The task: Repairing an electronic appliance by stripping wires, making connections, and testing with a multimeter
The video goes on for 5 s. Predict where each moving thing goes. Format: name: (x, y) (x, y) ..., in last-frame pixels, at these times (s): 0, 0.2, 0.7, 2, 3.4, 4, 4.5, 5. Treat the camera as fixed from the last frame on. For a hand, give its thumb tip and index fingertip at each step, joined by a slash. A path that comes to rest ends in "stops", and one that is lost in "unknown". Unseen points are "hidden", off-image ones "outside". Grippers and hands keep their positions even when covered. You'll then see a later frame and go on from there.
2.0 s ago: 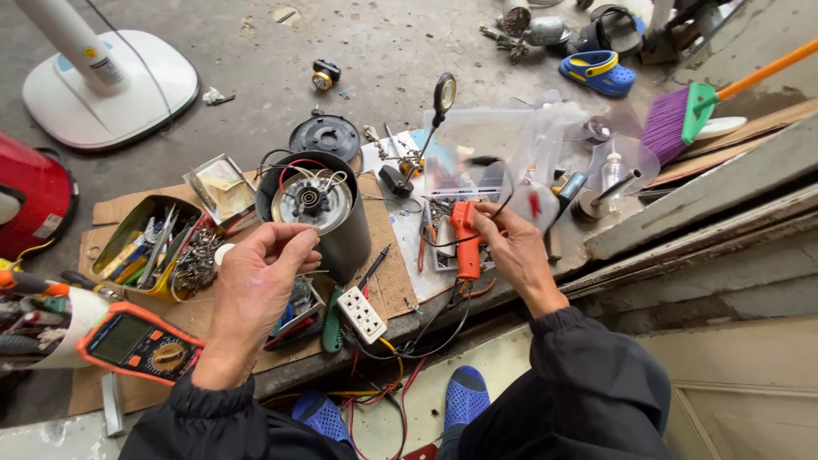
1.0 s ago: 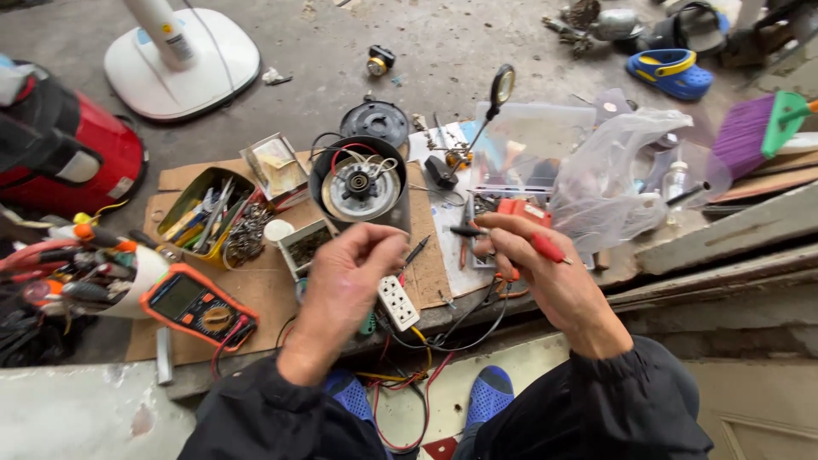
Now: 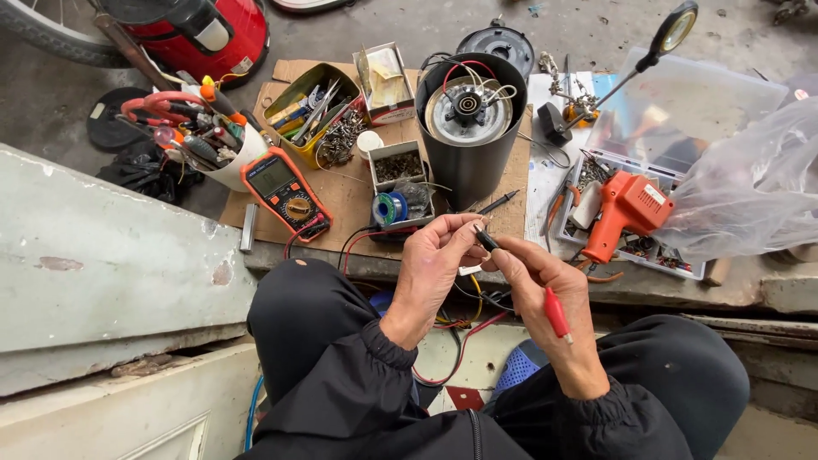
black test cord with alligator clips and plug: (551, 296) (540, 299) (546, 290) (554, 290) (561, 289) (569, 289) (583, 287) (538, 235)
small indicator lamp with thin wire leads: (478, 226) (478, 226) (484, 226) (494, 226) (494, 226) (505, 217) (484, 217) (484, 192)
left hand: (478, 223)/(485, 220) (480, 226)/(485, 220) (483, 230)/(485, 225) (487, 236)/(492, 230) (492, 237)/(490, 230) (452, 236)/(488, 255) (473, 215)/(486, 207) (471, 203)/(480, 200)
right hand: (498, 254)/(492, 235) (486, 258)/(486, 239) (491, 249)/(488, 244) (509, 252)/(498, 241) (509, 245)/(501, 234) (522, 249)/(516, 230) (534, 246)/(512, 232) (511, 215)/(510, 200)

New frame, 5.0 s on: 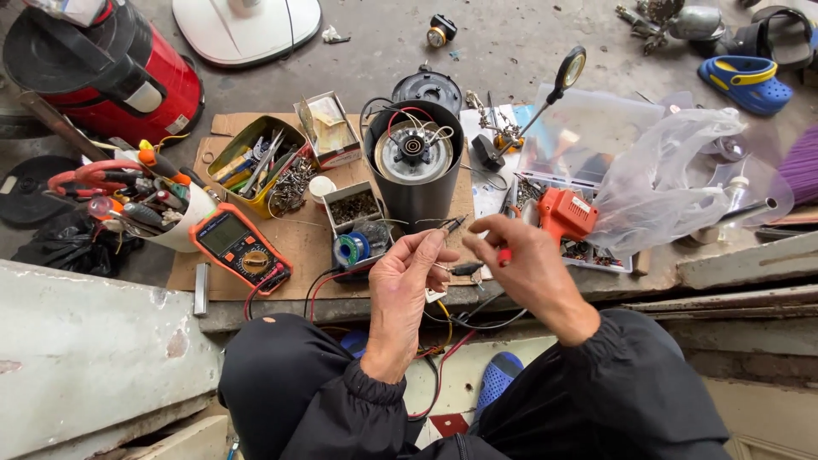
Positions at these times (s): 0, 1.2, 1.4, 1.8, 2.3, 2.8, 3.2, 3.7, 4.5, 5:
black test cord with alligator clips and plug: (498, 258) (509, 237) (502, 238) (494, 223) (485, 225) (484, 229) (484, 229) (485, 229) (484, 230) (486, 243)
small indicator lamp with thin wire leads: (446, 226) (458, 194) (447, 193) (453, 186) (458, 185) (463, 189) (466, 196) (465, 195) (467, 196) (464, 205)
left hand: (436, 238)/(443, 234) (440, 219)/(452, 215) (441, 219)/(446, 215) (452, 216)/(451, 209) (462, 209)/(460, 207) (464, 211)/(463, 207) (464, 216)/(463, 213) (462, 215)/(462, 213) (451, 203)/(456, 202) (502, 284)/(484, 261)
right hand: (472, 243)/(469, 230) (506, 210)/(491, 231) (503, 213)/(496, 227) (492, 219)/(489, 224) (482, 227)/(480, 230) (484, 229)/(481, 233) (484, 228)/(481, 230) (483, 228)/(483, 226) (483, 222)/(477, 230) (481, 235)/(482, 237)

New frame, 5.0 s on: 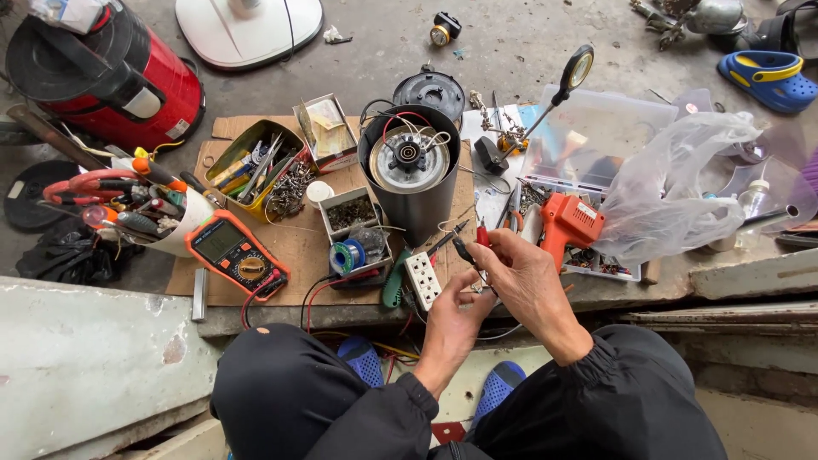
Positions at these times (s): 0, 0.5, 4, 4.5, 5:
black test cord with alligator clips and plug: (481, 256) (413, 249) hidden hidden hidden
left hand: (497, 298)/(480, 272) (436, 267)/(457, 266) unknown
right hand: (475, 249)/(476, 251) (575, 218)/(562, 211) (582, 245)/(575, 252) (498, 255)/(494, 214) (464, 237)/(467, 234)

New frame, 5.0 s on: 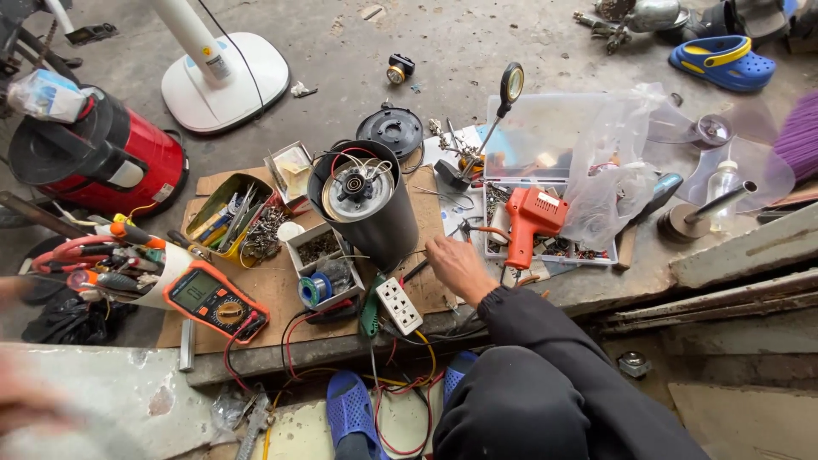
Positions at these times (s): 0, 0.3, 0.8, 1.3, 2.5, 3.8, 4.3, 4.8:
black test cord with alligator clips and plug: hidden (397, 253) (385, 242) (432, 246) (96, 393) (304, 311) (401, 356) (468, 308)
small indicator lamp with thin wire leads: hidden (415, 214) (402, 203) (386, 200) hidden (141, 302) hidden hidden
right hand: (431, 252)/(433, 249) (425, 282)/(428, 280) (469, 276)/(472, 264) (483, 235)/(478, 235) (499, 169)/(493, 164) unknown

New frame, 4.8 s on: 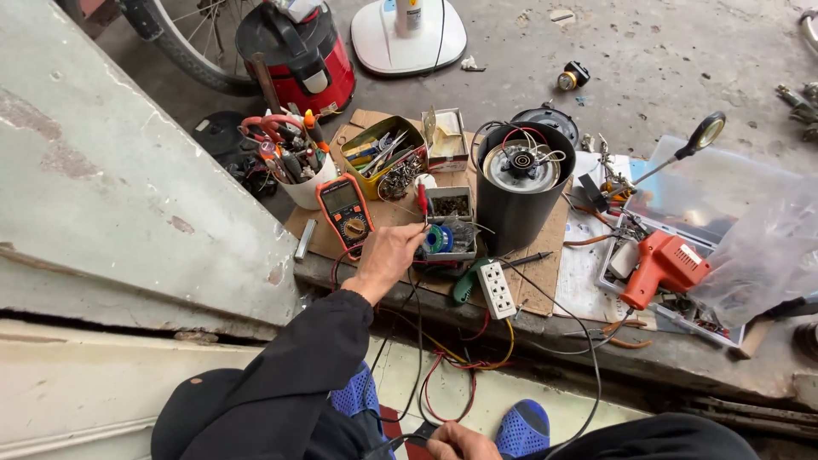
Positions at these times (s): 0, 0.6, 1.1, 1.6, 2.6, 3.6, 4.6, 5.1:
black test cord with alligator clips and plug: (582, 327) (557, 320) (562, 323) (568, 321) (515, 281) (597, 297) (586, 289) (597, 291)
left hand: (421, 235)/(424, 225) (434, 217)/(432, 217) (446, 226)/(440, 218) (441, 301)/(456, 304) (415, 330)/(416, 310) (491, 325)/(477, 311) (495, 322)/(484, 315) (491, 323)/(485, 313)
right hand: (433, 442)/(435, 448) (441, 411)/(440, 413) (501, 413)/(495, 414) (512, 381)/(513, 366) (415, 311)/(422, 305) (507, 316)/(511, 310) stops

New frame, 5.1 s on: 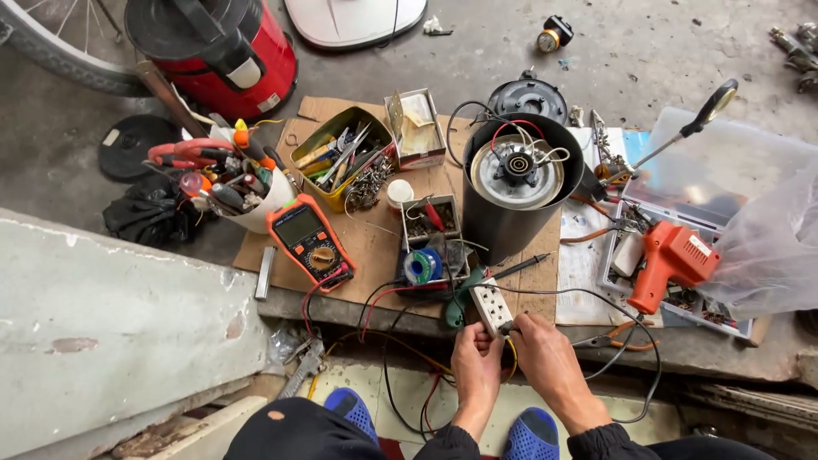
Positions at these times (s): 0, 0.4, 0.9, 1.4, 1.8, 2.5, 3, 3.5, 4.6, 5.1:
black test cord with alligator clips and plug: (620, 308) (632, 315) (627, 317) (631, 321) (633, 342) (611, 313) (601, 293) (598, 291) (594, 296) (602, 292)
white power strip: (491, 307) (493, 309) (494, 310) (512, 331) (512, 338) (507, 311) (506, 291) (509, 286) stops
left hand: (499, 343)/(491, 331) (501, 344)/(490, 333) (498, 347)/(491, 333) (498, 358)/(497, 342) (495, 348)/(500, 338) (501, 320)/(517, 322) (499, 302)/(510, 299) stops
right hand: (515, 338)/(518, 334) (513, 340)/(517, 336) (512, 343)/(522, 340) (525, 362)/(536, 369) (519, 359)/(534, 376) (521, 342)/(533, 347) (511, 336)/(527, 354) (508, 336)/(523, 353) (513, 336)/(523, 334) (511, 335)/(523, 336)

